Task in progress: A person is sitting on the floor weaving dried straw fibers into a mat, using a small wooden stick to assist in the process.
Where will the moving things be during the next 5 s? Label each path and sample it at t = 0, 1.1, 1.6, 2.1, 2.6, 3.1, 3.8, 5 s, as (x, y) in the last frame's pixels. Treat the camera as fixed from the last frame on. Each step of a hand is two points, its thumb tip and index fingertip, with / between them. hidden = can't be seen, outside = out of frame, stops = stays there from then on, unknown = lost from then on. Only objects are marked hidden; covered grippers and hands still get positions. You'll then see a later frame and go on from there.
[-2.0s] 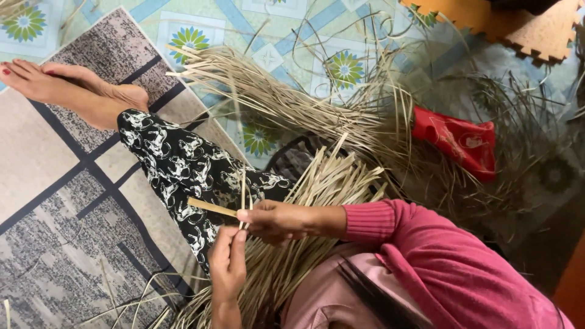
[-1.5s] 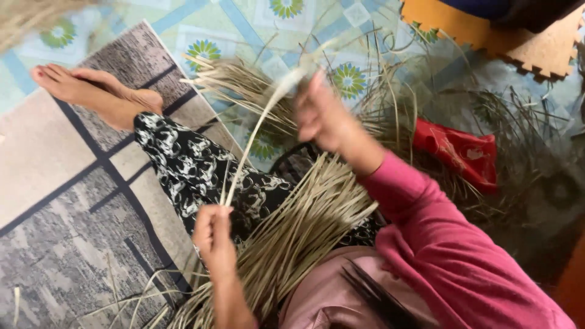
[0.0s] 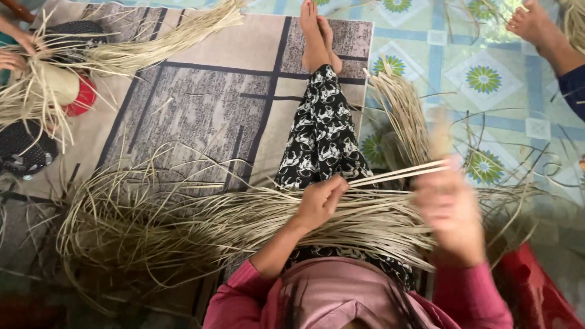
flat wooden stick: (441, 142) (436, 159) (378, 171) (435, 158) (365, 169) (403, 155) (409, 113) (360, 112)
pair of straw strips: (393, 175) (395, 186) (391, 189) (388, 184) (381, 183) (367, 188) (378, 121) (336, 133)
left hand: (345, 187)/(347, 193) (348, 192)/(350, 192) (374, 193)/(373, 197) (331, 193)/(331, 193) (369, 193)/(370, 201) (324, 200)/(324, 204) (446, 236)/(444, 223) (465, 252)/(446, 247)
right hand: (455, 156)/(437, 180) (447, 178)/(447, 192) (383, 188)/(376, 210) (447, 170)/(446, 176) (372, 194)/(369, 205) (415, 167)/(414, 196) (403, 113)/(391, 121) (356, 121)/(352, 135)

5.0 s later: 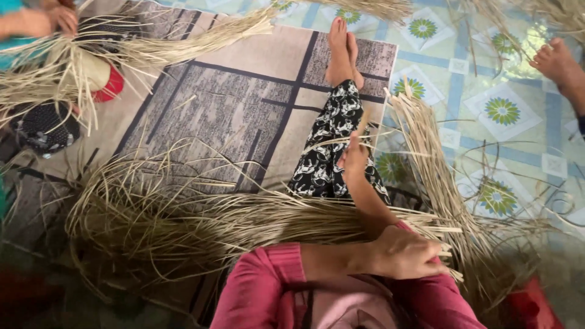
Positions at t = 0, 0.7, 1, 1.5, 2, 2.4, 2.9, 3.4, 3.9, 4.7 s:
flat wooden stick: (362, 125) (393, 128) (409, 118) (352, 136) (369, 150) (388, 163) (315, 208) (287, 240) (253, 226) (362, 159)
pair of straw strips: (336, 142) (361, 126) (371, 106) (336, 153) (327, 159) (380, 150) (336, 131) (325, 150) (331, 172) (365, 170)
left hand: (441, 267)/(424, 261) (390, 276)/(393, 255) (384, 279)/(380, 275) (429, 247)/(426, 230) (378, 165)/(377, 151) (371, 155)/(372, 157) (312, 119)/(314, 124) (328, 118)/(331, 130) (371, 182)/(375, 178) (347, 173)/(349, 178)
right hand: (357, 133)/(352, 146) (400, 131)/(390, 141) (408, 121)/(397, 131) (347, 147)/(343, 160) (379, 166)/(373, 160) (395, 171)/(381, 179) (300, 240)/(300, 222) (290, 269)/(294, 254) (283, 239)/(287, 233) (362, 180)/(352, 191)

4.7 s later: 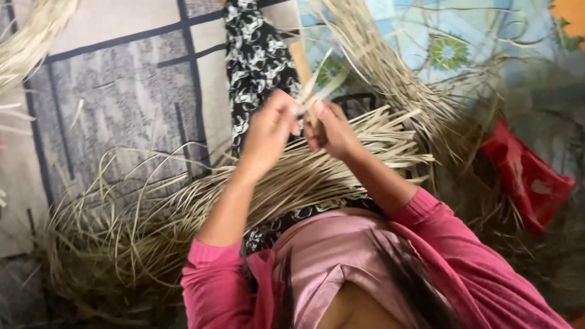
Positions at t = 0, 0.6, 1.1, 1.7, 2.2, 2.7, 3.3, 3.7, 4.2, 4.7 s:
flat wooden stick: (303, 71) (299, 74) (276, 98) (267, 110) (308, 84) (403, 57) (295, 109) (321, 91) (339, 87) (310, 115)
pair of straw strips: (313, 90) (322, 100) (310, 103) (297, 112) (303, 127) (308, 75) (322, 111) (310, 128) (305, 132) (345, 125)
left hand: (289, 109)/(295, 114) (288, 131)/(292, 134) (280, 136)/(285, 133) (278, 144)/(282, 143) (278, 144)/(281, 144) (270, 121)/(274, 125) (303, 138)/(307, 133) (276, 154)/(278, 147) (216, 157)/(217, 145) (310, 159)/(309, 162)
right hand: (314, 101)/(309, 119) (305, 113)/(310, 126) (287, 128)/(289, 137) (282, 133)/(291, 151) (328, 97)/(336, 128) (414, 54)/(407, 84) (308, 120)/(312, 143) (342, 100)/(347, 124) (350, 113)/(345, 129) (318, 141)/(318, 161)

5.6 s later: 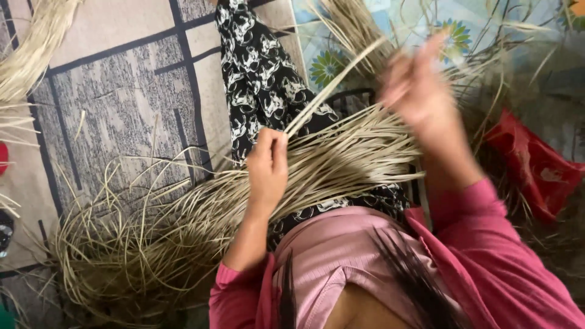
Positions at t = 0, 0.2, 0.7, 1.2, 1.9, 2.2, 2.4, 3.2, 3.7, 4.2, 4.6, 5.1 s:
flat wooden stick: (304, 100) (304, 98) (297, 106) (418, 45) (293, 124) (291, 163) (298, 176) (335, 86) (372, 87) (304, 109) (372, 60) (298, 117)
pair of straw strips: (324, 91) (324, 101) (305, 138) (347, 113) (327, 143) (339, 161) (346, 163) (314, 137) (304, 119) (306, 146) (253, 126) (303, 157)
left hand: (283, 138)/(286, 142) (300, 133)/(304, 135) (295, 148)/(298, 153) (267, 154)/(270, 159) (298, 156)/(298, 158) (309, 167)/(310, 171) (308, 166)/(315, 172) (280, 159)/(285, 168) (280, 152)/(288, 157) (287, 167)/(291, 169) (236, 174)/(243, 176) (280, 180)/(286, 184)
right hand: (425, 52)/(408, 64) (317, 124)/(326, 139) (317, 119)/(330, 146) (433, 58)/(430, 83) (299, 178)/(302, 152) (308, 185)/(307, 161) (306, 185)/(313, 166) (361, 98)/(366, 131) (391, 120)/(387, 127) (323, 121)/(327, 137) (390, 71)/(374, 110) (311, 144)/(326, 161)

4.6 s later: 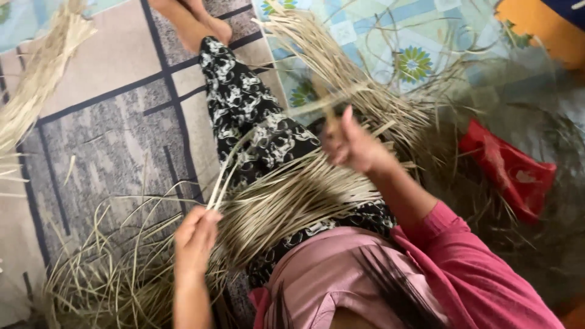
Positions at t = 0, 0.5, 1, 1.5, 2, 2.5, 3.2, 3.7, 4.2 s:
flat wooden stick: (325, 103) (267, 158) (304, 116) (318, 110) (286, 140) (311, 116) (269, 162) (335, 124) hidden
pair of straw strips: (229, 169) (277, 193) (271, 190) (292, 171) (267, 194) (257, 196) (295, 170) (300, 170) (253, 103)
left hand: (215, 217)/(222, 217) (259, 218)/(265, 220) (214, 233)/(224, 240) (243, 211)/(225, 188) (226, 231)/(229, 229) (178, 258)/(182, 257) (278, 194)/(282, 194) (251, 203)/(254, 202) (230, 172)/(231, 175)
right hand: (342, 111)/(334, 145) (282, 180)/(298, 195) (320, 131)/(337, 155) (335, 124)/(338, 148) (303, 149)/(326, 173) (325, 132)/(332, 149) (280, 182)/(286, 193) (347, 133)/(349, 138) unknown

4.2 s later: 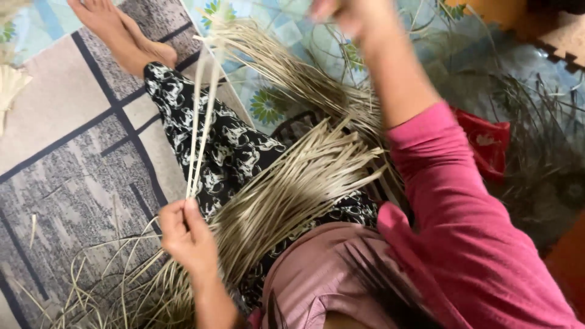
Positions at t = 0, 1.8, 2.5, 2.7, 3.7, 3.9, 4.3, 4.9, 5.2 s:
flat wooden stick: hidden (220, 166) (223, 165) (224, 164) (227, 170) (219, 177) (252, 132) (216, 184) (206, 204)
pair of straw strips: (201, 123) (250, 170) (234, 149) (250, 154) (249, 153) (241, 182) (238, 199) (248, 186) (234, 196)
left hand: (190, 198)/(192, 202) (238, 185)/(237, 188) (226, 192)/(228, 191) (234, 196)/(239, 199) (224, 199)/(227, 199) (235, 205)/(235, 195) (206, 252)/(204, 245) (236, 222)/(234, 215) (230, 229)/(238, 237)

